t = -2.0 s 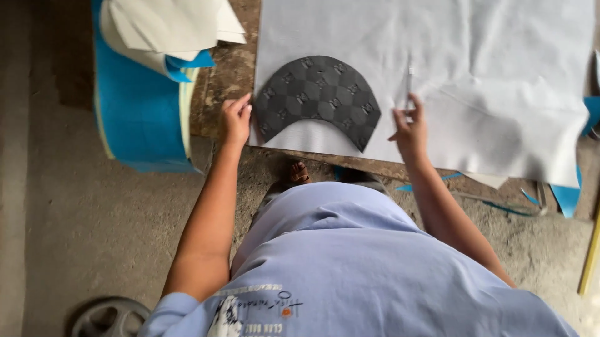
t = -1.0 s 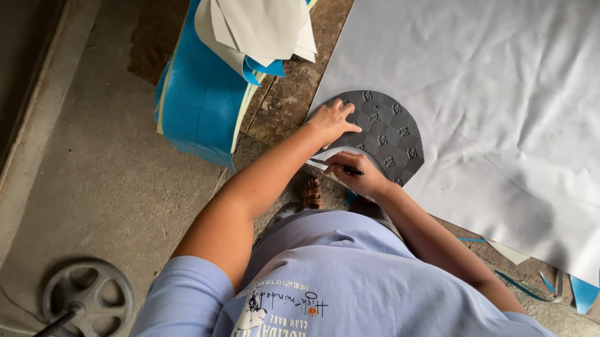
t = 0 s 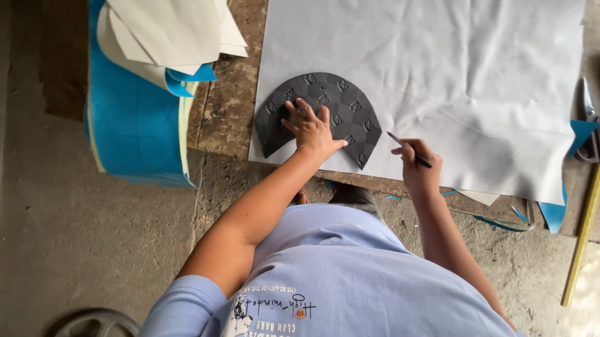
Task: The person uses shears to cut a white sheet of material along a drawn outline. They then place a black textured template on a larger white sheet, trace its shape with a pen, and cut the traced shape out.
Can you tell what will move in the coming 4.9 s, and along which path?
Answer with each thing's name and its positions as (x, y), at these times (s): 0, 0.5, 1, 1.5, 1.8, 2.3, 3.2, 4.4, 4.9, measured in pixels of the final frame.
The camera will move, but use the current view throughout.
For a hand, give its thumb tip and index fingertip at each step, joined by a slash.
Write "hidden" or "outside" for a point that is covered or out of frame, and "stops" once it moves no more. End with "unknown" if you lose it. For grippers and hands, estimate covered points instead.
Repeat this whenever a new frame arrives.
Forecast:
black textured crescent template: (319, 105) (317, 107) (315, 100) (319, 112) (317, 109) (322, 109) (463, 139) (407, 132) (411, 132)
black and silver pen: (410, 150) (391, 177) (252, 116) (258, 86) (332, 59) (404, 149) (541, 183) (485, 163) (487, 160)
large white sheet: (422, 80) (422, 80) (422, 80) (422, 80) (422, 80) (422, 80) (437, 65) (415, 67) (417, 66)
left hand: (343, 142)/(321, 107) (346, 143)/(329, 103) (343, 140)/(324, 102) (345, 148)/(332, 109) (346, 147)/(331, 104) (332, 135)/(317, 102) (272, 97)/(255, 86) (329, 132)/(333, 124) (345, 147)/(348, 137)
right hand: (406, 147)/(399, 144) (380, 171)/(376, 169) (251, 130)/(262, 138) (251, 98)/(254, 98) (321, 63)/(328, 66) (394, 152)/(393, 143) (506, 174)/(528, 177) (457, 163)/(471, 163) (456, 160)/(472, 161)

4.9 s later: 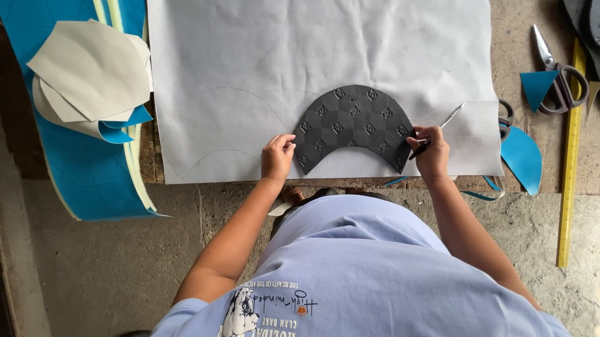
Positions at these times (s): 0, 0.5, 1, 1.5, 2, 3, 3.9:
black and silver pen: (437, 130) (447, 139) (338, 175) (402, 169) (435, 148) (287, 123) (419, 131)
left hand: (293, 146)/(294, 136) (267, 122)/(271, 114) (319, 158)/(348, 138) (337, 143)/(348, 137) (337, 142)/(358, 136) (324, 168)/(347, 152) (335, 154)/(351, 143)
right hand: (407, 136)/(422, 134) (447, 127)/(442, 117) (329, 176)/(324, 173) (392, 169)/(389, 163) (432, 142)/(424, 141) (280, 134)/(290, 135) (409, 126)/(412, 130)

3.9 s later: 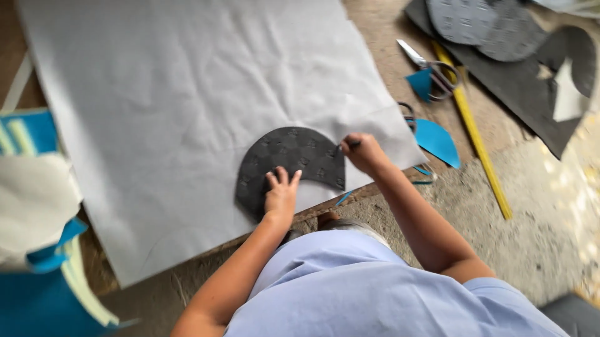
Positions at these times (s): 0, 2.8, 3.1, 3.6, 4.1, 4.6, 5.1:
black textured crescent template: (289, 155) hidden (338, 47) stops
black and silver pen: (349, 145) hidden (341, 61) stops
large white sheet: (220, 112) (220, 112) (220, 112) (247, 131) (247, 132) (240, 133) (237, 132)
dark-handled shears: (408, 115) hidden (347, 176) (315, 233) (299, 228) (294, 220) (277, 204)
left hand: (287, 190)/(298, 174) (257, 215)/(250, 203) (258, 220)/(252, 207) (256, 216)/(252, 207) (262, 214)/(260, 211) (256, 212)/(256, 218) (257, 215)/(257, 221)

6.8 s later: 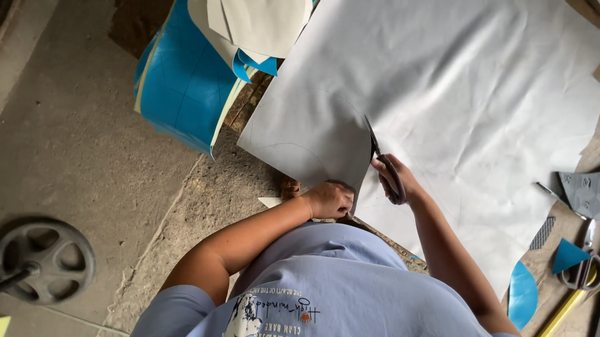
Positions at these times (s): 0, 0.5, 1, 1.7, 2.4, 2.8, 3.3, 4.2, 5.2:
large white sheet: (445, 117) (436, 97) (430, 87) (425, 80) (427, 79) (428, 74) (428, 71) (418, 85) (420, 94)
dark-handled shears: (381, 159) (380, 145) (372, 124) (357, 100) (333, 84) (317, 83) (306, 83) (277, 114) (477, 220)
curved white cutout piece: hidden hidden hidden hidden hidden hidden hidden (304, 151) (320, 148)
left hand: (347, 210)/(344, 209) (359, 189)/(369, 174) (358, 188)/(370, 174) (359, 188)/(371, 173) (359, 188)/(371, 173) (359, 189)/(372, 173) (359, 188)/(371, 173) (358, 187)/(371, 171) (317, 126)/(312, 105)
right hand: (372, 162)/(375, 169) (370, 149)/(375, 155) (367, 131)/(369, 130) (353, 109)/(353, 104) (332, 96)/(331, 87) (316, 96)/(315, 86) (303, 96)/(300, 85) (278, 135)/(275, 114) (539, 250)/(547, 251)

